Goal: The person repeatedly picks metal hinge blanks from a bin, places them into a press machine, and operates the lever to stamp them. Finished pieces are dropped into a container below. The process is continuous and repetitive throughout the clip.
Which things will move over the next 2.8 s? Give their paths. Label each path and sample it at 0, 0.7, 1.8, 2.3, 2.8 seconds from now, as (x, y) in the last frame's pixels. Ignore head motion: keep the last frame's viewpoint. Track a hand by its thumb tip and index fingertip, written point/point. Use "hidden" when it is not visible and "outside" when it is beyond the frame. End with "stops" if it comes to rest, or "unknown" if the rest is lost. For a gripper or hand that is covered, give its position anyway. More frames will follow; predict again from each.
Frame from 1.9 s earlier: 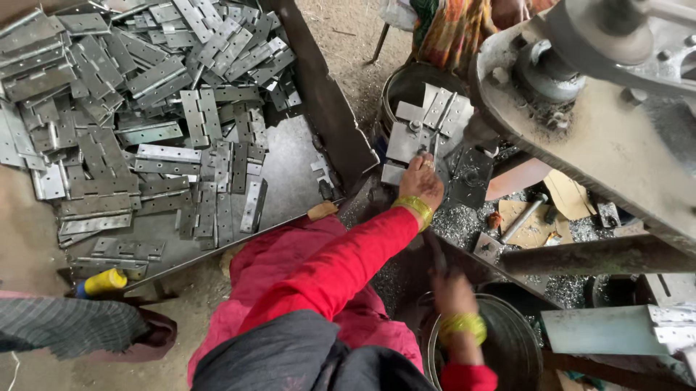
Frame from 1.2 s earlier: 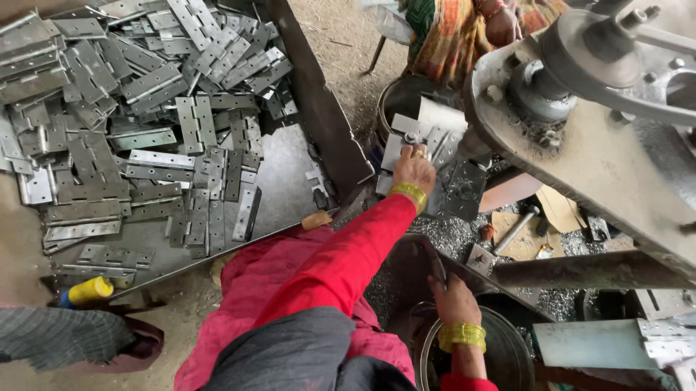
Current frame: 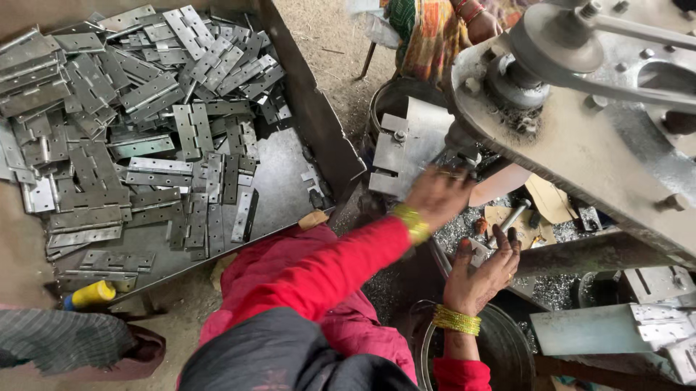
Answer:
metal press lever: (443, 264) (443, 264) (427, 272) (436, 259) (440, 264)
steel hinge: (451, 168) (439, 189) (413, 177) (419, 175) (419, 164)
left hand: (424, 187)/(425, 175) (414, 208)/(428, 195) (411, 204)/(409, 203) (411, 205)/(409, 208) (408, 172)/(408, 174)
right hand: (461, 237)/(499, 231) (467, 242)/(482, 241) (422, 278)/(433, 281) (431, 270)/(445, 273) (433, 275)/(449, 278)

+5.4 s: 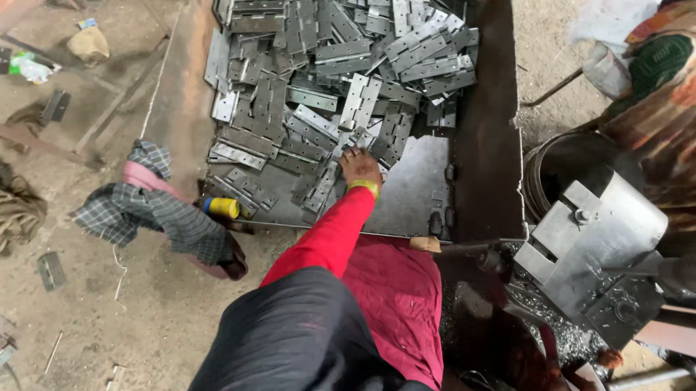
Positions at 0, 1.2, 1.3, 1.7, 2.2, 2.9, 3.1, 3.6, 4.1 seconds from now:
metal press lever: (550, 353) (543, 354) (539, 355) (499, 359) (504, 352) (497, 358) (521, 359) (530, 360) (555, 384)
steel hinge: (353, 147) (585, 292) (592, 282) (589, 277) (588, 261) (611, 246) (614, 242) (621, 242) hidden
left hand: (381, 167)/(362, 152) (552, 313)/(567, 292) (551, 309)/(572, 286) (539, 284)/(542, 275) (536, 283)/(537, 276) (572, 231)/(586, 232) (560, 244)/(558, 237) (550, 258)/(543, 256) (601, 293)/(601, 279)
right hand: (553, 360)/(574, 364) (536, 363)/(560, 358) (517, 359)/(550, 349) (491, 362)/(501, 375) (502, 360)/(500, 376) (502, 365)/(508, 380) (500, 367)/(511, 379) (526, 365)/(574, 377) (588, 376)/outside

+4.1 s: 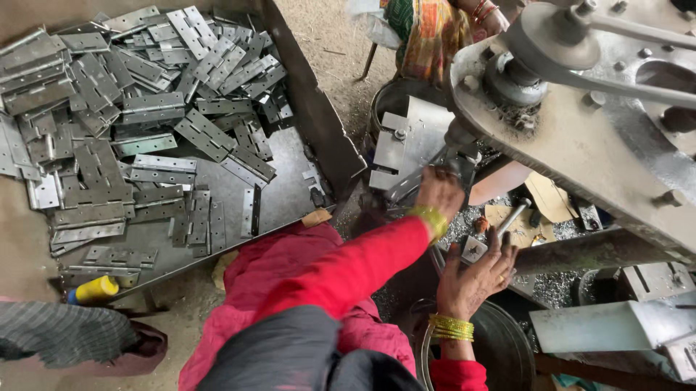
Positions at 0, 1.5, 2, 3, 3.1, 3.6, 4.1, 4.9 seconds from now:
metal press lever: (439, 263) (422, 270) (432, 263) (453, 256) (453, 256) (453, 256) (430, 255) (433, 247)
steel hinge: (413, 182) (418, 161) (426, 148) stops
steel hinge: (251, 212) (251, 212) (251, 212) (277, 201) (308, 215) (386, 198) (418, 181) (417, 189)
left hand: (445, 187)/(441, 178) (400, 158)/(408, 160) (401, 166)/(394, 166) (281, 212)/(272, 213) (305, 221)/(307, 218) (376, 197)/(381, 181) (414, 217)/(417, 198) (394, 203)/(391, 194)
right hand: (453, 243)/(497, 230) (415, 276)/(427, 282) (421, 278)/(437, 282) (355, 244)/(361, 227) (331, 240)/(330, 230) (406, 213)/(414, 189) (427, 272)/(440, 254) (424, 253)/(443, 250)

